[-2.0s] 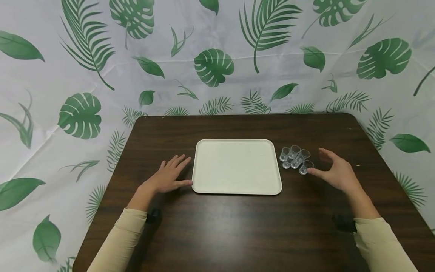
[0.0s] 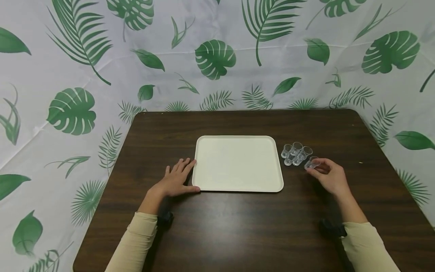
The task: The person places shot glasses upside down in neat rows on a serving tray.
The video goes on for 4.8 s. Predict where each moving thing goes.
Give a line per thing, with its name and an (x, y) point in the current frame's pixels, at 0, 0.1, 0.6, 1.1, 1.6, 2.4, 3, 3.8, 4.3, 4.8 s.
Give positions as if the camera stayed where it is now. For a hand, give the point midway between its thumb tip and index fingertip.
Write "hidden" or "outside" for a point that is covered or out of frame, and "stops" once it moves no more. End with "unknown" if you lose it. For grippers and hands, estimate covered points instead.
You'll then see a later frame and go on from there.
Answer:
clear shot glass: (311, 163) (313, 162) (296, 150) (246, 149) (213, 154) (202, 156) stops
right hand: (312, 165) (313, 164) (298, 153) (247, 148) (215, 152) (203, 160) (199, 158) (226, 154) (281, 145) (316, 148)

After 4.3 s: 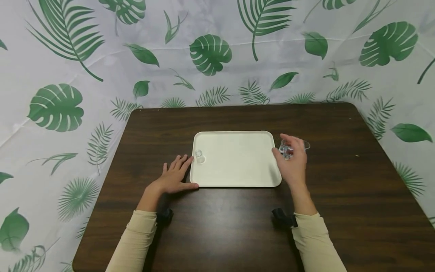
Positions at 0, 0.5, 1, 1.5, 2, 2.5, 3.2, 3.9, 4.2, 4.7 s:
clear shot glass: (306, 146) (306, 146) (303, 146) (302, 148) (307, 150) (312, 142) (274, 130) (227, 149) (216, 152) (210, 155)
right hand: (279, 142) (314, 143) (303, 146) (302, 149) (308, 150) (313, 142) (274, 130) (229, 148) (218, 152) (213, 157)

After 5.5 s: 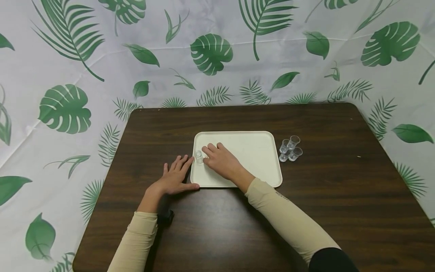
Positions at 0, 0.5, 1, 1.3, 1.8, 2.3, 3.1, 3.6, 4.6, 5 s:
clear shot glass: (295, 154) (295, 154) (295, 154) (295, 154) (295, 154) (294, 154) (294, 153) (294, 154) (305, 147) (310, 145)
right hand: (210, 161) (209, 161) (221, 157) (242, 153) (304, 148) (301, 154) (295, 155) (294, 155) (304, 148) (309, 147)

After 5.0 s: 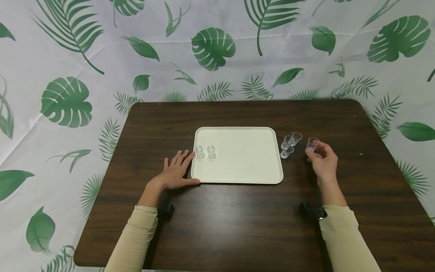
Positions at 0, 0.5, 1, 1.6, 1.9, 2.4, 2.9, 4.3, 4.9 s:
clear shot glass: (311, 144) (301, 133) (259, 138) (232, 148) (225, 151) hidden hidden (223, 153) (223, 153)
right hand: (310, 146) (303, 134) (261, 139) (237, 147) (228, 150) (224, 154) (224, 155) (281, 126) (308, 137)

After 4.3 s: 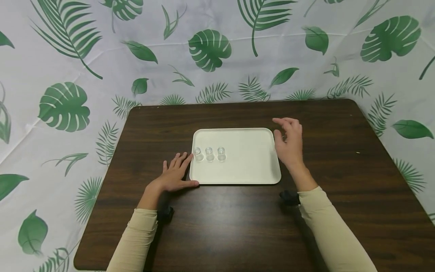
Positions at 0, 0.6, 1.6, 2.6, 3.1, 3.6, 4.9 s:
clear shot glass: (292, 138) (292, 138) (292, 139) (293, 139) (298, 136) (301, 131) (242, 146)
right hand: (277, 125) (305, 136) (293, 140) (295, 139) (299, 137) (302, 132) (245, 145)

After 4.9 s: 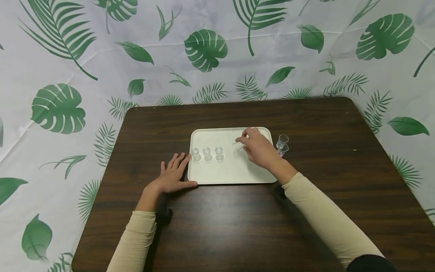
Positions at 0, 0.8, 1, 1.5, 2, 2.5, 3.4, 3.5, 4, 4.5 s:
clear shot glass: (239, 145) (230, 151) stops
right hand: (243, 144) (233, 153) (232, 154) (231, 154) (232, 155) (240, 151) (286, 151) stops

